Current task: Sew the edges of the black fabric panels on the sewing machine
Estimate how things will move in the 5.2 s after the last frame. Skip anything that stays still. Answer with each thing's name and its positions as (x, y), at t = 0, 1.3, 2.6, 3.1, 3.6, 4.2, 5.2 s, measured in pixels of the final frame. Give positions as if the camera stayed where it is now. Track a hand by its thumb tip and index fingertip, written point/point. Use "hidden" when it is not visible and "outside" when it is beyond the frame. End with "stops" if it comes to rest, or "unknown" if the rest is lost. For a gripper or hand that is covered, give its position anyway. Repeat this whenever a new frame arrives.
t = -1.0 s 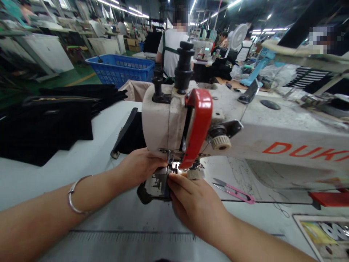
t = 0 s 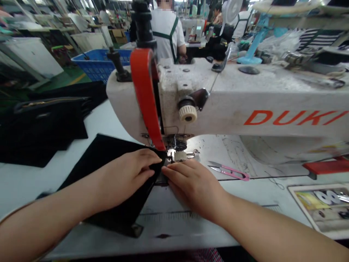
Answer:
black fabric panel with zipper and label: (112, 182) (115, 205) (127, 149) (134, 139) (126, 147) (126, 145) (126, 140)
left hand: (153, 169)/(163, 164) (157, 245)/(169, 215) (160, 173)/(167, 164) (151, 160)/(158, 160) (159, 166)/(163, 164) (161, 164)/(166, 165) (161, 155)/(166, 156)
right hand: (170, 180)/(162, 171) (176, 232)/(183, 246) (180, 175)/(166, 164) (182, 162)/(183, 166) (176, 164)/(178, 172) (174, 170)/(164, 167) (175, 164)/(164, 159)

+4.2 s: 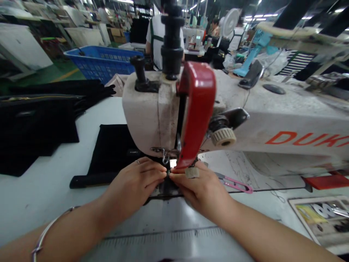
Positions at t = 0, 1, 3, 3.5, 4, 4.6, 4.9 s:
black fabric panel with zipper and label: (30, 122) (30, 122) (30, 122) (30, 122) (30, 122) (23, 128) (48, 160)
left hand: (165, 175)/(169, 176) (163, 165)/(168, 166) unknown
right hand: (178, 182)/(167, 179) (179, 175)/(168, 170) outside (348, 83)/(340, 64) (329, 78)/(319, 80) (195, 233)/(189, 233) (194, 234)/(186, 229)

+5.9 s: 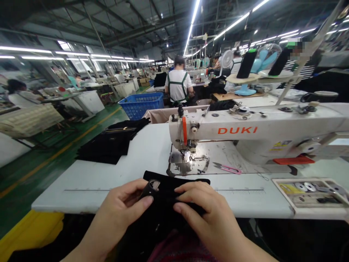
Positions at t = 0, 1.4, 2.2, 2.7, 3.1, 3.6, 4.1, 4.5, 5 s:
black fabric panel with zipper and label: (164, 211) (159, 167) (161, 167) (161, 167) (161, 166) (162, 165) (163, 164) (164, 164) (167, 163)
left hand: (153, 197)/(155, 187) (181, 150)/(180, 148) (177, 164)/(183, 160) (176, 164)/(183, 160) (176, 166)/(184, 161) (179, 198)/(184, 171) (169, 180)/(175, 172) (168, 180)/(174, 172) (168, 178)/(173, 171)
right hand: (177, 204)/(176, 205) (182, 171)/(183, 173) (185, 173)/(185, 177) (185, 175)/(185, 179) (186, 174)/(185, 179) (199, 174)/(191, 175) (191, 182)/(195, 183) (189, 194)/(185, 192) (186, 193)/(187, 197)

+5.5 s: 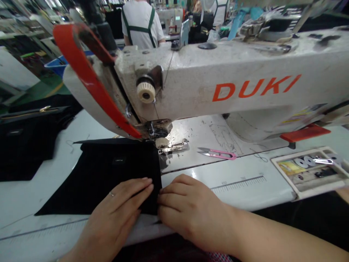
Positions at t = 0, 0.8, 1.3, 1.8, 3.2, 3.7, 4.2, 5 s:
black fabric panel with zipper and label: (112, 176) (114, 176) (111, 177) (112, 159) (105, 130) (106, 213) (122, 205) (119, 211)
left hand: (136, 204)/(153, 189) (141, 217)/(159, 208) (143, 216)/(163, 215) (146, 188)/(159, 190) (144, 144)/(153, 142) (145, 160)/(141, 150) (141, 163)/(157, 155) outside/(153, 252)
right hand: (160, 218)/(165, 219) (169, 225)/(167, 226) (168, 223)/(160, 220) (163, 197)/(156, 197) (162, 164)/(159, 157) (161, 169)/(154, 161) (161, 173)/(154, 172) outside

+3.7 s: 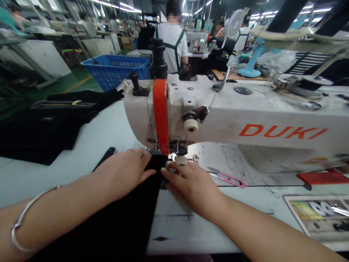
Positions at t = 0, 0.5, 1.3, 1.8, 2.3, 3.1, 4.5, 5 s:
black fabric panel with zipper and label: (112, 215) (127, 210) (125, 217) (123, 221) (122, 229) (130, 189) (137, 140) (135, 133)
left hand: (154, 167)/(152, 156) (150, 170)/(166, 165) outside outside outside (142, 249)/(162, 243) (158, 161)/(166, 164) (157, 152)/(166, 151)
right hand: (170, 181)/(164, 172) (169, 186)/(162, 182) outside outside outside (167, 254)/(161, 251) (171, 181)/(165, 174) (170, 180)/(163, 175)

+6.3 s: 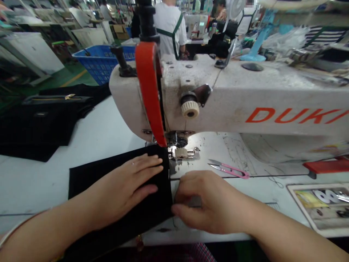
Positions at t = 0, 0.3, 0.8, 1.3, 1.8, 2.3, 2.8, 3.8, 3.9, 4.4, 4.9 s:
black fabric panel with zipper and label: (119, 199) (121, 197) (123, 196) (122, 196) (126, 166) (130, 144) (132, 134) (128, 141) stops
left hand: (155, 188)/(166, 171) (160, 246)/(170, 208) (157, 233)/(166, 206) (165, 227)/(171, 207) (160, 193)/(169, 181) (162, 168)/(167, 160) (154, 159)/(160, 158) (163, 153)/(166, 154) (162, 152)/(166, 154) (162, 151)/(166, 153) (163, 154)/(166, 156)
right hand: (176, 205)/(178, 210) (177, 222)/(181, 228) (184, 224)/(181, 230) (180, 202)/(171, 203) (180, 185)/(168, 187) (180, 173)/(167, 161) (182, 160)/(187, 165) (177, 162)/(170, 161) stops

